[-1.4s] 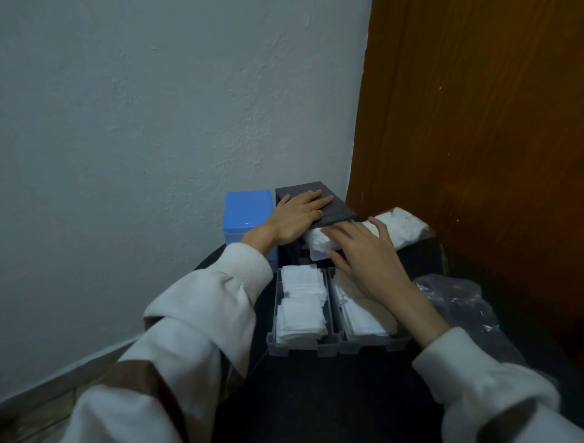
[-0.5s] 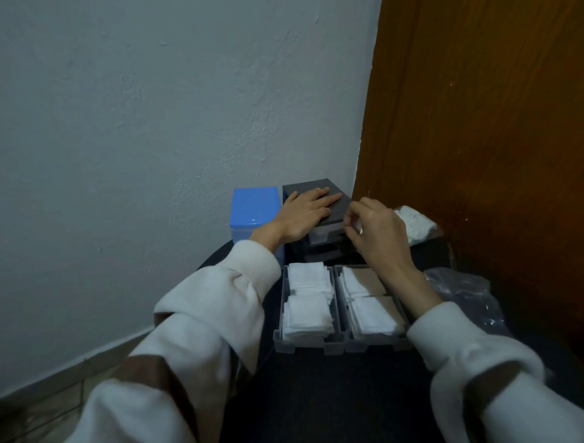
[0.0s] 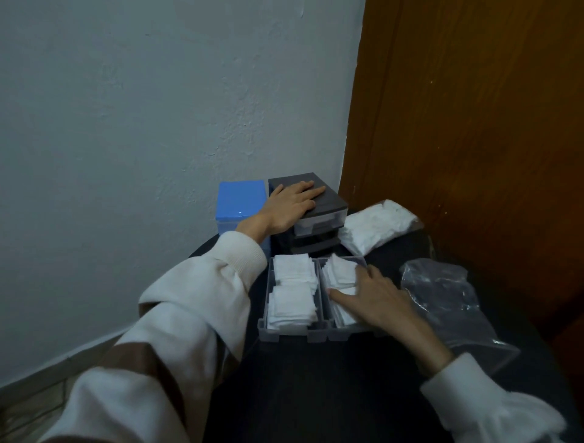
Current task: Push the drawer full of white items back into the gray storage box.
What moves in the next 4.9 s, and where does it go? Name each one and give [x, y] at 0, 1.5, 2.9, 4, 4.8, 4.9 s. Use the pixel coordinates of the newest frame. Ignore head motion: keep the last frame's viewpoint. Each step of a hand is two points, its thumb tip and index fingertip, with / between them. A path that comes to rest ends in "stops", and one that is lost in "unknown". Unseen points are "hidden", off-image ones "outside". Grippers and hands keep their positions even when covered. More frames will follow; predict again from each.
translucent gray drawer of white pads: [347, 294] [326, 266] [329, 247] stops
translucent gray drawer of white pads: [293, 296] [293, 296] [293, 296] [306, 299] [336, 291] [336, 291]
left hand: [309, 200]/[321, 183] [325, 216]/[324, 184] [333, 202]/[328, 183] [332, 201]/[328, 185] [329, 204]/[333, 188] [328, 204]/[332, 188]
right hand: [324, 289]/[353, 261] [310, 257]/[311, 229] [331, 254]/[331, 234] [329, 286]/[334, 286] [319, 292]/[323, 254] [319, 290]/[321, 257]

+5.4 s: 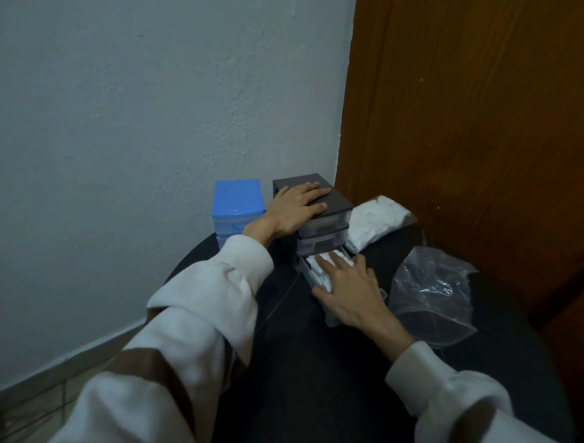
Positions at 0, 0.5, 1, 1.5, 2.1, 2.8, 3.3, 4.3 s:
translucent gray drawer of white pads: [334, 285] [332, 284] [336, 279] [331, 279] [330, 272] [324, 262] [319, 261] [293, 253]
gray storage box: [311, 216] [311, 216] [311, 216] [311, 216] [311, 216] [311, 216] [312, 218] [290, 215]
left hand: [323, 202]/[327, 186] [322, 201]/[326, 184] [322, 201]/[325, 185] [323, 201]/[326, 185] [322, 201]/[326, 185] [323, 202]/[326, 185] [323, 203]/[328, 185] [240, 209]/[232, 193]
right hand: [311, 282]/[316, 250] [312, 283]/[315, 252] [319, 276]/[319, 250] [313, 276]/[321, 244] [315, 299]/[319, 251] [323, 274]/[323, 267] [335, 254]/[339, 242] [302, 198]/[317, 192]

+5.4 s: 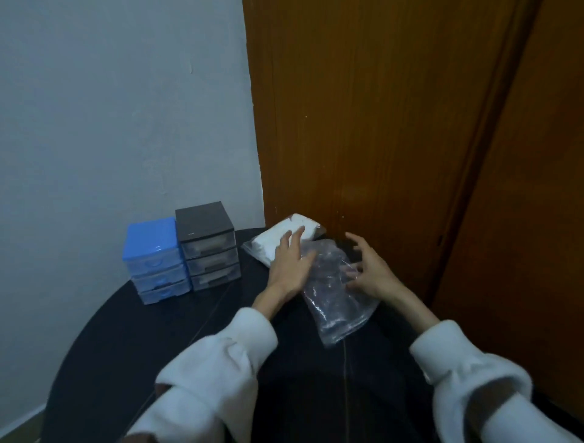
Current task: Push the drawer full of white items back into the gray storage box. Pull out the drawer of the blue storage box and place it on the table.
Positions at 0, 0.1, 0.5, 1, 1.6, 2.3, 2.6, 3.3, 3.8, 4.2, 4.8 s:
blue storage box: [157, 258] [157, 258] [157, 258] [157, 258] [157, 258] [157, 258] [157, 258] [157, 258] [150, 270] [155, 300] [159, 299]
empty clear plastic bag: [336, 290] [330, 289] [311, 232] [311, 225] [325, 274] [327, 289] stops
clear drawer with blue handle: [154, 263] [154, 263] [154, 263] [154, 263] [154, 263] [154, 263] [154, 263] [154, 263] [154, 263] [167, 303] [176, 315]
left hand: [316, 247]/[305, 225] [312, 230]/[309, 227] [265, 202]/[266, 203] [248, 200]/[252, 207] [274, 254]/[261, 251] [321, 293]/[316, 271] [320, 287]/[313, 265] [152, 253]/[165, 241] [140, 260]/[144, 245] [156, 284]/[166, 274] [167, 287]/[179, 267]
right hand: [340, 284]/[343, 230] [337, 280]/[331, 221] [347, 224]/[343, 228] [367, 203]/[358, 223] [374, 249]/[379, 251] [329, 290]/[331, 265] [326, 284]/[328, 261] [224, 303]/[215, 284] [179, 294]/[179, 259] [189, 277]/[190, 276] [194, 286]/[199, 283]

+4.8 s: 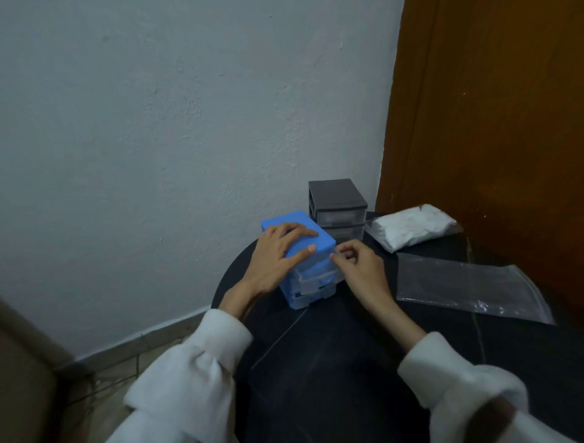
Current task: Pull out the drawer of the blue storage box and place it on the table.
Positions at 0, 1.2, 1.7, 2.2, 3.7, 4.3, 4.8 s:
blue storage box: [300, 257] [301, 254] [299, 252] [299, 252] [288, 258] stops
clear drawer with blue handle: [318, 273] [440, 324] stops
clear drawer with blue handle: [313, 287] [313, 287] [322, 285] [328, 304] [363, 321] stops
clear drawer with blue handle: [313, 298] [313, 298] [313, 298] [313, 298] [291, 307] [293, 329] [306, 338]
left hand: [312, 247]/[318, 233] [315, 241]/[315, 230] [316, 242]/[314, 228] [316, 241]/[314, 228] [265, 295]/[268, 307] [267, 317]/[273, 291] [257, 254]/[257, 232]
right hand: [330, 253]/[333, 251] [359, 283]/[356, 258] [338, 262]/[345, 280] [349, 284]/[341, 276] [287, 251]/[273, 228] [285, 251]/[273, 226] [292, 260]/[280, 221]

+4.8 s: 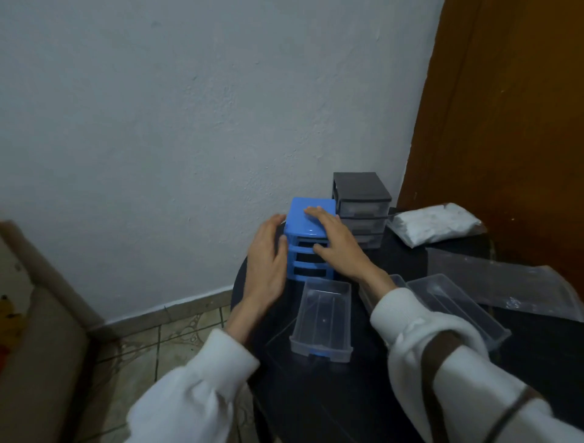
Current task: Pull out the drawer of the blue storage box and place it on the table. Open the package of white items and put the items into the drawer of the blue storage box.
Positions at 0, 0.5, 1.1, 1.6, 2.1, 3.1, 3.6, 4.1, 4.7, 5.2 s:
blue storage box: [310, 238] [310, 221] [315, 213] stops
empty clear plastic bag: [504, 283] [504, 283] [504, 283] [504, 283] [504, 283] [505, 277] [479, 255] [441, 246] stops
clear drawer with blue handle: [458, 311] [458, 311] [458, 311] [417, 314] [378, 275] [361, 271] stops
clear drawer with blue handle: [385, 292] [385, 292] [404, 315] [352, 303] [330, 276] [321, 273] stops
clear drawer with blue handle: [323, 320] [323, 320] [326, 318] [295, 300] [283, 276] stops
plastic package of white pads: [436, 224] [436, 224] [436, 224] [436, 224] [436, 224] [441, 221] [447, 198] [495, 197] [487, 246] [485, 262]
left hand: [282, 236]/[283, 215] [306, 215]/[305, 202] [362, 300]/[359, 267] [336, 292]/[329, 257] [319, 271]/[316, 249] [430, 241]/[425, 211] [432, 206]/[427, 191] [481, 210]/[467, 199] [480, 301]/[471, 272] [471, 294]/[471, 272]
right hand: [314, 245]/[305, 208] [364, 267]/[356, 244] [403, 300]/[396, 274] [369, 300]/[366, 278] [343, 273]/[341, 248] [451, 268]/[451, 250] [439, 257]/[439, 244] [480, 240]/[492, 222] [489, 288]/[503, 278] [487, 291]/[489, 293]

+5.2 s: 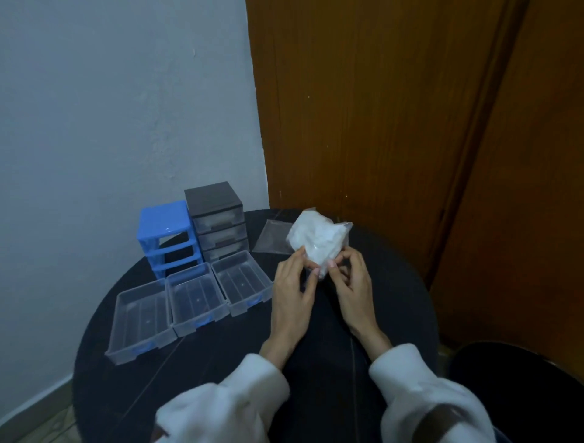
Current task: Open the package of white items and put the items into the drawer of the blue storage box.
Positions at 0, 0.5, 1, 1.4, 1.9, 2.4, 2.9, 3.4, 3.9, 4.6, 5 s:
plastic package of white pads: [318, 238] [318, 243] [315, 243] [314, 243] [308, 247] [308, 248] [301, 245] stops
left hand: [317, 269]/[313, 250] [319, 266]/[319, 269] [322, 269]/[321, 277] [319, 264]/[318, 270] [290, 255]/[291, 260] [294, 263]/[302, 252] [318, 252]/[315, 238] [327, 257]/[322, 242] stops
right hand: [326, 261]/[329, 263] [329, 262]/[331, 272] [330, 263]/[324, 276] [321, 264]/[319, 279] [333, 268]/[335, 285] [342, 264]/[340, 259] [334, 265]/[336, 240] [339, 270]/[342, 258] [338, 264]/[338, 259] [335, 265]/[337, 246] [340, 261]/[339, 256]

